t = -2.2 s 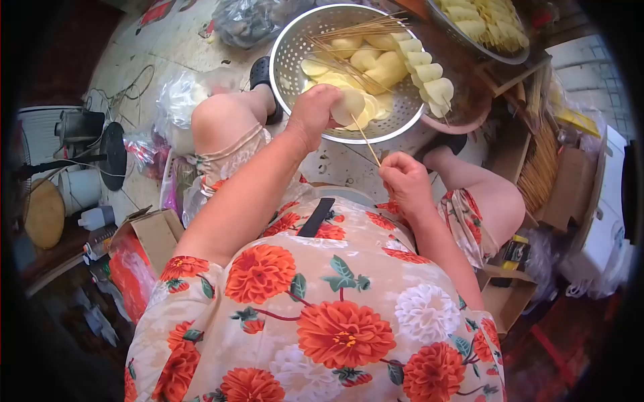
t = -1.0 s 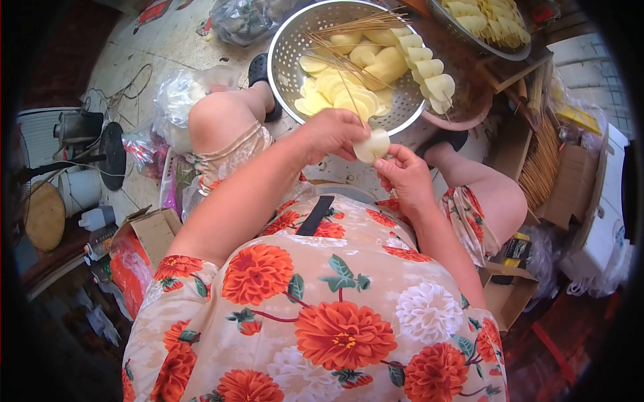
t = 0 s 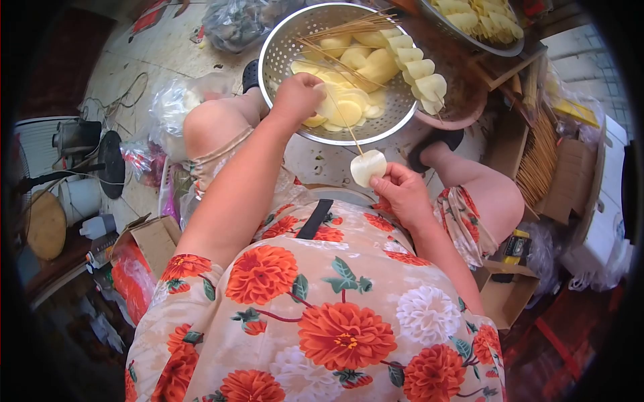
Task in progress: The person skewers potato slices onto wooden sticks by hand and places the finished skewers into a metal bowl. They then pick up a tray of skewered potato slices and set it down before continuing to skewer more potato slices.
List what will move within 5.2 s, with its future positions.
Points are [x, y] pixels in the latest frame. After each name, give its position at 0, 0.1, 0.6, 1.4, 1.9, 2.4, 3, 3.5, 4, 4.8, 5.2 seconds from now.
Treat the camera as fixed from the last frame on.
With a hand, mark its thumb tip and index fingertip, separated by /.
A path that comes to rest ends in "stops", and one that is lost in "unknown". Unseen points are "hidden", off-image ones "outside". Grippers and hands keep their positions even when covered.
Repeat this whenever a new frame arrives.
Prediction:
thin wooden skewer: [352, 135] [348, 131] [341, 132] [344, 131] [357, 126] [371, 117] [344, 130] [344, 131] [343, 130] [371, 123] [380, 123]
round potato slice: [368, 168] [366, 170] [365, 172] [365, 171] [371, 161] [383, 157] [367, 171] [367, 173] [365, 172] [381, 158] [389, 160]
round potato slice: [322, 96] [321, 89] [307, 78] [324, 92] [360, 134] [375, 128] [352, 145] [352, 147] [351, 145] [372, 130] [383, 131]
round potato slice: hidden hidden hidden hidden hidden hidden [317, 83] [316, 81] [324, 93] [366, 107] [377, 105]
left hand: [322, 94]/[321, 87] [318, 80]/[317, 76] [303, 71]/[303, 65] [317, 78]/[317, 79] [357, 119]/[357, 123] [344, 110]/[333, 96] [314, 82]/[311, 75] [313, 81]/[311, 73] [314, 81]/[313, 79] [339, 90]/[326, 84] [342, 111]/[336, 95]
right hand: [373, 179]/[373, 177] [370, 181]/[371, 180] [370, 184]/[369, 182] [369, 184]/[369, 181] [371, 173]/[370, 169] [384, 168]/[382, 165] [371, 182]/[369, 179] [370, 184]/[369, 180] [369, 184]/[369, 180] [380, 171]/[378, 165] [389, 172]/[388, 164]

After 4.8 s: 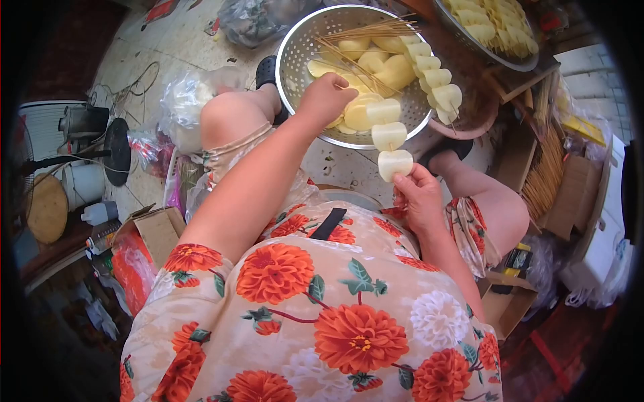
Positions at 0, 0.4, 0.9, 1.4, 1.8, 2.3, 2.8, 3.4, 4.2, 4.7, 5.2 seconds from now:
thin wooden skewer: [387, 129] [397, 129] [365, 141] [367, 141] [368, 141] [369, 140] [371, 137] [394, 124] [403, 123] stops
round potato slice: [395, 165] [403, 167] [382, 180] [384, 180] [384, 180] [382, 177] [383, 175] [402, 162] [409, 160] stops
round potato slice: [388, 136] [399, 137] [370, 152] [372, 152] [373, 152] [372, 149] [375, 147] [396, 132] [405, 131] stops
round potato slice: [383, 113] [395, 112] [361, 129] [363, 128] [364, 129] [365, 127] [367, 124] [392, 110] [401, 110] stops
round potato slice: hidden hidden [342, 91] [339, 82] [350, 98] [355, 105] [361, 105] [387, 91] [397, 91] stops
left hand: [357, 93]/[344, 87] [358, 114]/[353, 98] [335, 85]/[337, 79] [330, 78]/[329, 73] [341, 84]/[343, 82] [349, 93]/[353, 96] [365, 111]/[357, 100] [336, 70]/[322, 60] [321, 111]/[319, 100] [329, 118]/[332, 105] [318, 83]/[315, 76]
right hand: [394, 177]/[392, 171] [403, 179]/[402, 170] [387, 191]/[384, 185] [386, 191]/[384, 185] [387, 190]/[385, 184] [384, 189]/[382, 182] [386, 187]/[384, 181] [401, 173]/[400, 164] [409, 171]/[408, 164] stops

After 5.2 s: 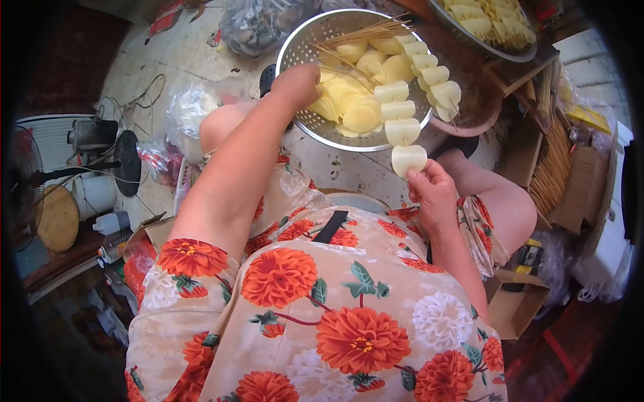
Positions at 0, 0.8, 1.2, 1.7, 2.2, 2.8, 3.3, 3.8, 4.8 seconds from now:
thin wooden skewer: [399, 122] [424, 115] [428, 114] [421, 115] [418, 117] [420, 117] [420, 117] [418, 119] [386, 130]
round potato slice: [409, 161] [429, 153] [432, 152] [426, 152] [424, 154] [425, 155] [426, 155] [423, 157] [401, 168]
round potato slice: [402, 132] [424, 124] [429, 122] [422, 124] [419, 125] [421, 125] [421, 126] [419, 129] [390, 139]
round potato slice: [397, 111] [422, 102] [425, 100] [419, 102] [415, 104] [418, 104] [418, 104] [416, 108] [383, 119]
round potato slice: [391, 92] [417, 83] [421, 81] [414, 83] [411, 86] [413, 87] [414, 85] [410, 89] [375, 101]
left hand: [318, 88]/[314, 82] [319, 100]/[330, 85] [316, 108]/[324, 102] [318, 97]/[318, 90] [340, 103]/[346, 90] [366, 119]/[375, 96] [348, 112]/[348, 105] [370, 104]/[357, 88] [351, 75]/[351, 69]
right hand: [409, 171]/[409, 166] [429, 164]/[427, 157] [432, 163]/[430, 157] [427, 163]/[426, 157] [424, 165]/[423, 160] [427, 165]/[425, 160] [427, 166]/[425, 159] [424, 167]/[423, 163] [406, 178]/[403, 174]

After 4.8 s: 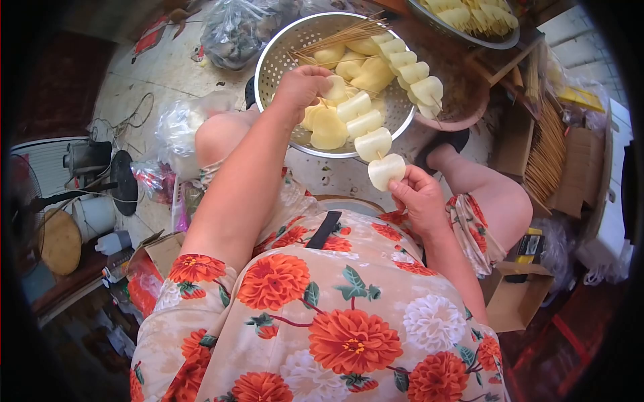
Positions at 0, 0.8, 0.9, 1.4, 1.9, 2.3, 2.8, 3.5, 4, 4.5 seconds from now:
thin wooden skewer: [368, 135] [361, 142] [361, 142] [360, 142] [358, 143] [363, 134] [367, 135] [384, 103] [413, 60] [410, 58]
round potato slice: [386, 172] [382, 178] [382, 178] [379, 181] [376, 181] [379, 171] [378, 174] [403, 144] [434, 84] [430, 84]
round potato slice: [373, 144] [366, 152] [366, 152] [364, 154] [363, 154] [367, 144] [369, 146] [391, 118] [419, 65] [416, 65]
round potato slice: [364, 124] [356, 131] [356, 131] [354, 133] [354, 133] [358, 123] [366, 124] [381, 97] [406, 53] [405, 51]
round potato slice: [354, 107] [344, 113] [344, 113] [342, 114] [343, 117] [353, 107] [356, 107] [371, 78] [395, 42] [393, 40]
round potato slice: [334, 87] [328, 82] [331, 87] [336, 93] [342, 100] [345, 95] [352, 92] [362, 63] [386, 34] [384, 31]
left hand: [330, 82]/[329, 75] [323, 78]/[321, 72] [325, 80]/[325, 76] [326, 83]/[329, 82] [334, 96]/[336, 100] [347, 106]/[347, 102] [362, 125]/[363, 115] [352, 113]/[348, 106] [340, 113]/[335, 102] [315, 106]/[318, 96]
right hand: [392, 182]/[389, 178] [388, 188]/[385, 184] [388, 189]/[386, 185] [384, 193]/[381, 187] [380, 193]/[378, 185] [382, 184]/[381, 178] [377, 185]/[377, 177] [401, 155]/[398, 148] [436, 88]/[434, 89] [445, 96]/[450, 93]

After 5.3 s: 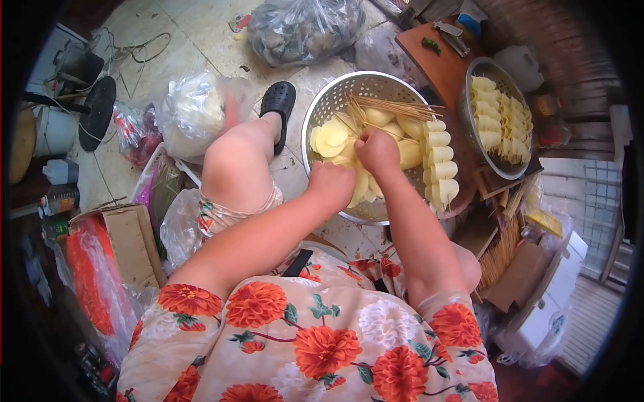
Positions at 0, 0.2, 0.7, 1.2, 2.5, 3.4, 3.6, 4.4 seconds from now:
thin wooden skewer: [356, 113] [362, 129] [394, 228] [367, 224] [366, 225] [380, 207] [390, 211] [367, 213]
round potato slice: hidden hidden hidden [355, 177] [361, 186] [380, 242] [386, 241] [371, 252]
left hand: [345, 187]/[344, 182] [342, 184]/[343, 179] [346, 189]/[339, 172] [356, 175]/[356, 167] [362, 172]/[361, 167] [379, 223]/[376, 219] [369, 182]/[365, 166] [358, 155]/[357, 152]
right hand: [360, 142]/[363, 141] [374, 154]/[375, 155] [391, 260]/[390, 257] [370, 266]/[368, 263] [368, 264]/[365, 260] [377, 255]/[377, 247] [383, 253]/[382, 248] [371, 264]/[372, 264]

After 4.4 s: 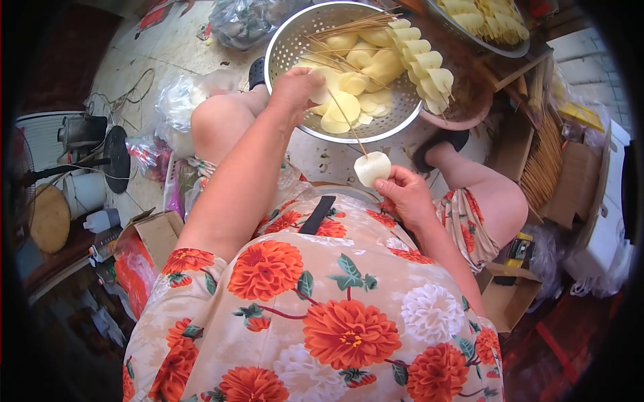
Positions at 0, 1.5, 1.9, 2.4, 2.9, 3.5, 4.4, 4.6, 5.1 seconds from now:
thin wooden skewer: [351, 128] [363, 129] [372, 121] [376, 122] [353, 127] [357, 129] [362, 129] [367, 123] [376, 123]
round potato slice: [372, 169] [375, 161] [382, 156] [387, 159] [372, 168] [376, 170] [376, 168] [381, 160] [388, 159]
round potato slice: [322, 86] [363, 127] [374, 128] [379, 130] [360, 141] [365, 143] [366, 141] [371, 133] [379, 131]
round potato slice: hidden hidden hidden hidden [328, 80] [339, 90] [356, 119] [361, 110] [371, 109]
left hand: [322, 77]/[322, 75] [359, 112]/[359, 114] [349, 92]/[342, 90] [338, 106]/[334, 97] [327, 80]/[325, 73] [334, 82]/[334, 77] [354, 104]/[354, 107] [347, 92]/[346, 95] [322, 111]/[319, 104]
right hand: [377, 182]/[379, 183] [377, 175]/[377, 170] [383, 168]/[383, 165] [388, 171]/[388, 166] [376, 180]/[377, 181] [380, 182]/[382, 182] [378, 180]/[378, 176] [384, 173]/[383, 168] [389, 171]/[388, 164]

